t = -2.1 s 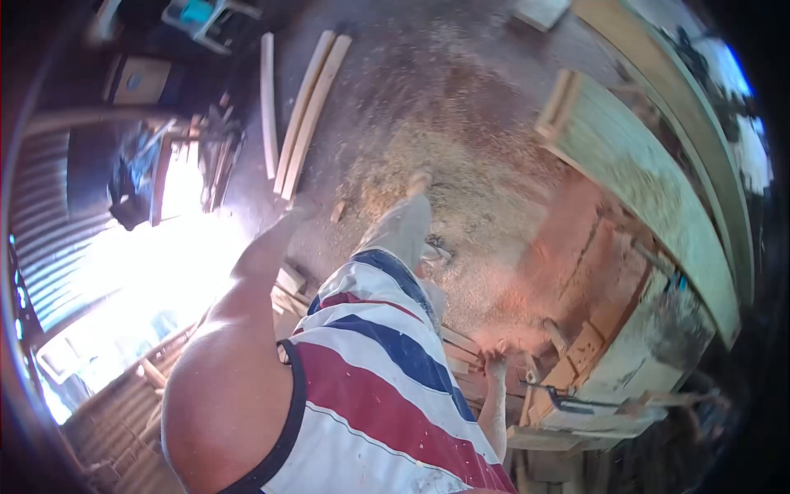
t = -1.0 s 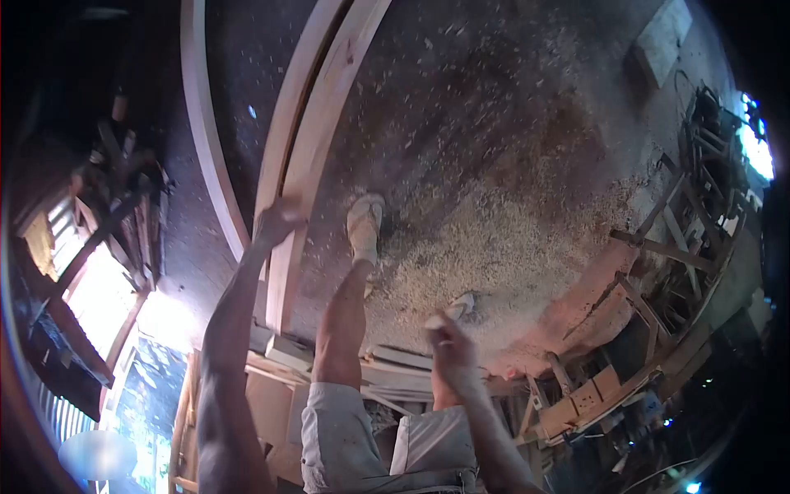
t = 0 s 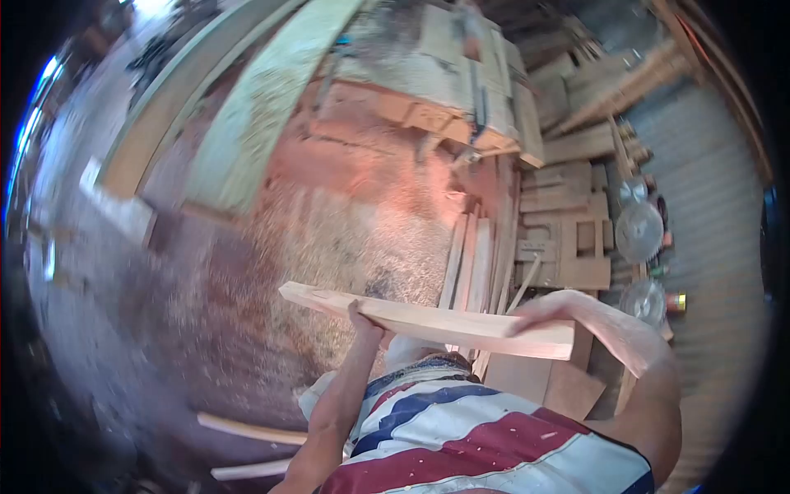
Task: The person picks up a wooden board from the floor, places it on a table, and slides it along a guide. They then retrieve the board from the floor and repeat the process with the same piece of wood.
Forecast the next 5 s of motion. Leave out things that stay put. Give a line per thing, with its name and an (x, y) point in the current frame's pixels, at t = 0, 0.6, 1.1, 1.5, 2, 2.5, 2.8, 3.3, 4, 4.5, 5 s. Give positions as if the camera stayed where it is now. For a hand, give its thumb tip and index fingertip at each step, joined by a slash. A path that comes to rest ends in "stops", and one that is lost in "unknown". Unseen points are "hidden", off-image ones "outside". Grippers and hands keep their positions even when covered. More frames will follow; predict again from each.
long pale wooden board: (405, 320) (452, 175) (464, 127) (462, 126) (459, 116) (462, 104) (461, 99) (460, 96) (462, 85) (462, 73) (462, 60)
left hand: (355, 299)/(369, 297) (479, 163)/(469, 171) (478, 106)/(462, 105) (471, 108)/(465, 87) (472, 99)/(461, 79) (472, 91)/(462, 72) (471, 86)/(458, 68) (473, 83)/(458, 65) (469, 72)/(455, 56) (468, 64)/(454, 48) (467, 58)/(453, 44)
right hand: (509, 336)/(505, 336) (502, 341)/(501, 337) (471, 225)/(473, 226) (464, 219)/(465, 220) (462, 202)/(463, 203) (466, 183)/(466, 186) (446, 199)/(448, 200) (456, 189)/(457, 188) (464, 155)/(463, 158) (462, 140)/(464, 145) (465, 119)/(465, 126)

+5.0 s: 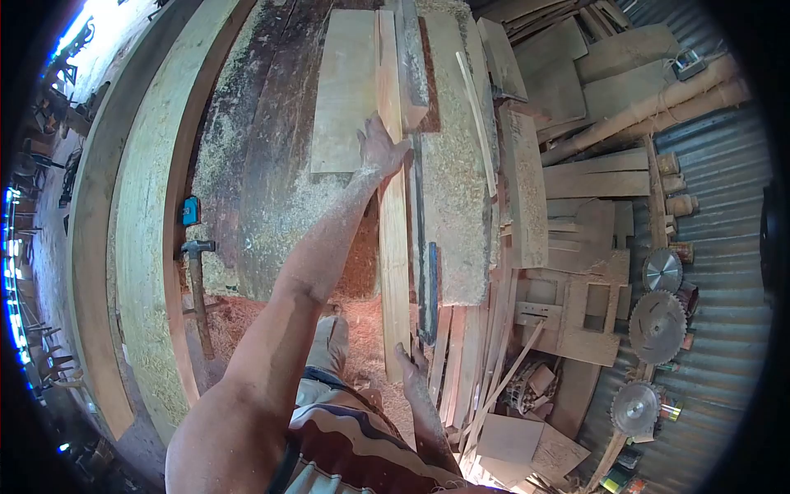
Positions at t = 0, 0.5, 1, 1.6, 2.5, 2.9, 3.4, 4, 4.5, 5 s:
long pale wooden board: (393, 173) (391, 183) (390, 181) (380, 142) (384, 128) (377, 101) (378, 96) (376, 85) (377, 75) (375, 68)
left hand: (408, 142)/(376, 113) (409, 207)/(378, 172) (407, 191)/(375, 160) (407, 165)/(372, 134) (406, 163)/(372, 135) (392, 195)/(373, 171) (390, 174)/(373, 152) (392, 155)/(374, 133) (390, 142)/(374, 123) (390, 130)/(372, 112)
right hand: (397, 347)/(404, 333) (397, 329)/(403, 318) (377, 339)/(414, 312) (383, 316)/(393, 287) (379, 289)/(400, 249) (379, 272)/(399, 233) (379, 251)/(399, 212) (376, 230)/(398, 190) (378, 217)/(398, 175) (376, 202)/(398, 164)

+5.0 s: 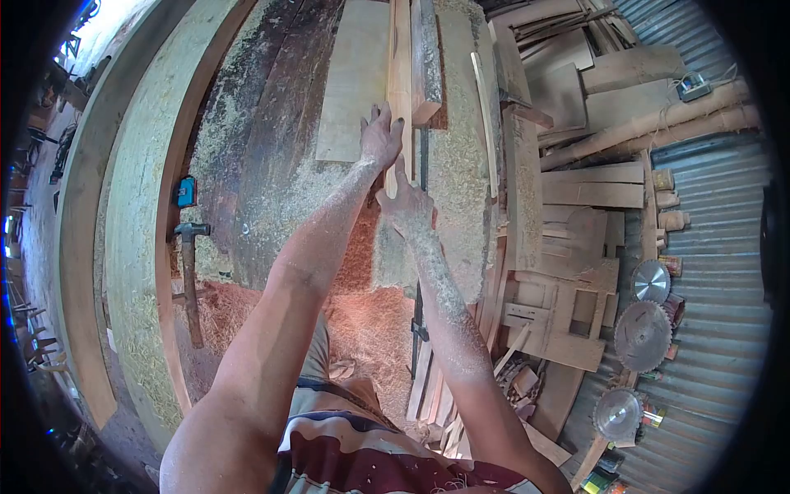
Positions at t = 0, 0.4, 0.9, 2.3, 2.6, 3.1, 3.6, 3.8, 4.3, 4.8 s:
long pale wooden board: (400, 59) (400, 53) (399, 48) (400, 26) (400, 18) (400, 20) outside outside hidden hidden
left hand: (400, 123)/(383, 104) (397, 129)/(382, 112) (391, 143)/(385, 131) (393, 98)/(387, 94) (391, 106)/(387, 105) (388, 96)/(383, 95) (399, 152)/(389, 138) (324, 345)/(317, 330) outside outside
right hand: (382, 194)/(406, 158) (387, 181)/(406, 143) (396, 166)/(405, 128) (404, 127)/(408, 106) (401, 117)/(409, 94) (390, 126)/(409, 103) (385, 412)/(398, 390) (400, 415)/(406, 396) (359, 420)/(356, 404) (353, 447)/(362, 446)

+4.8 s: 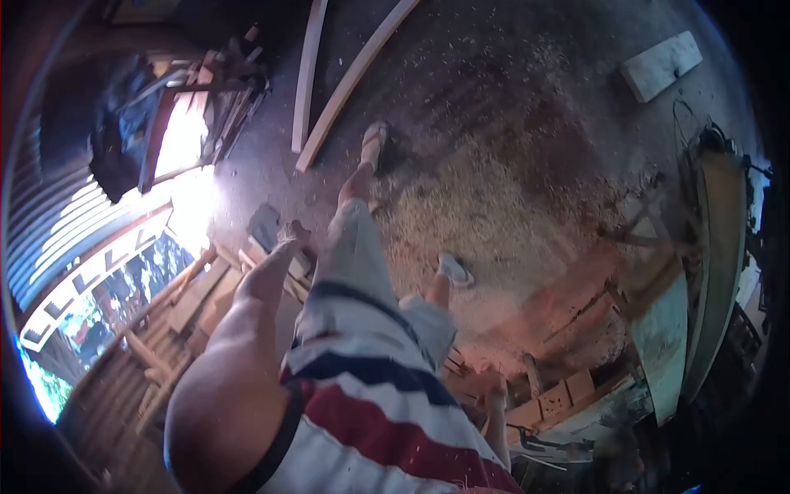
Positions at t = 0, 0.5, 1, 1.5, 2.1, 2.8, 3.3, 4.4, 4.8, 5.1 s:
long pale wooden board: (354, 72) (368, 53) (340, 61) (398, 137) (450, 399) (536, 426) (539, 429) (544, 427) stops
left hand: (311, 237)/(299, 231) (335, 120)/(318, 110) (313, 93)/(316, 97) (371, 104)/(398, 139) (495, 391)/(476, 395) (549, 443)/(550, 429) (549, 448)/(557, 443) (553, 447)/(563, 442) stops
right hand: (490, 377)/(485, 382) (449, 309)/(445, 317) (339, 153)/(366, 153) (356, 303)/(411, 266) (305, 432)/(307, 434) (496, 438)/(487, 426) (493, 431)/(489, 422) (502, 429)/(497, 420) (506, 430)/(500, 420) (510, 432)/(504, 423)

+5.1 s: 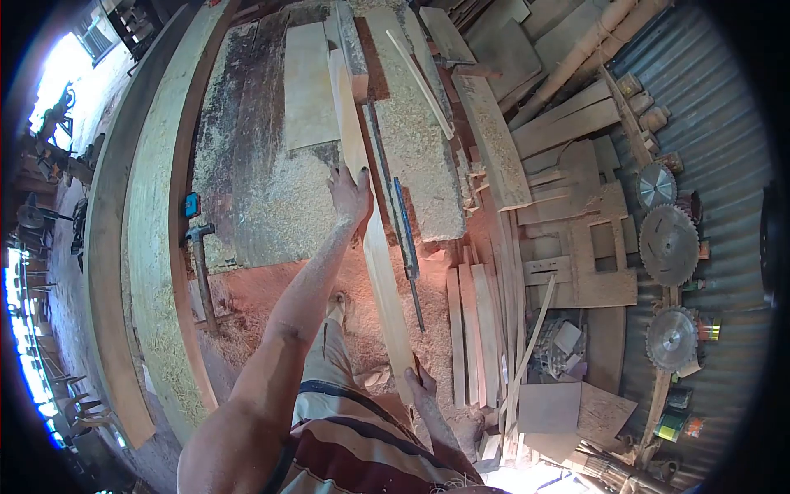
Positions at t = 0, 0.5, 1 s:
long pale wooden board: (372, 220) (366, 196) (363, 190)
left hand: (365, 172)/(346, 159) (362, 159)/(342, 147) (359, 145)/(339, 135)
right hand: (406, 370)/(412, 356) (403, 359)/(409, 344) (400, 345)/(406, 330)

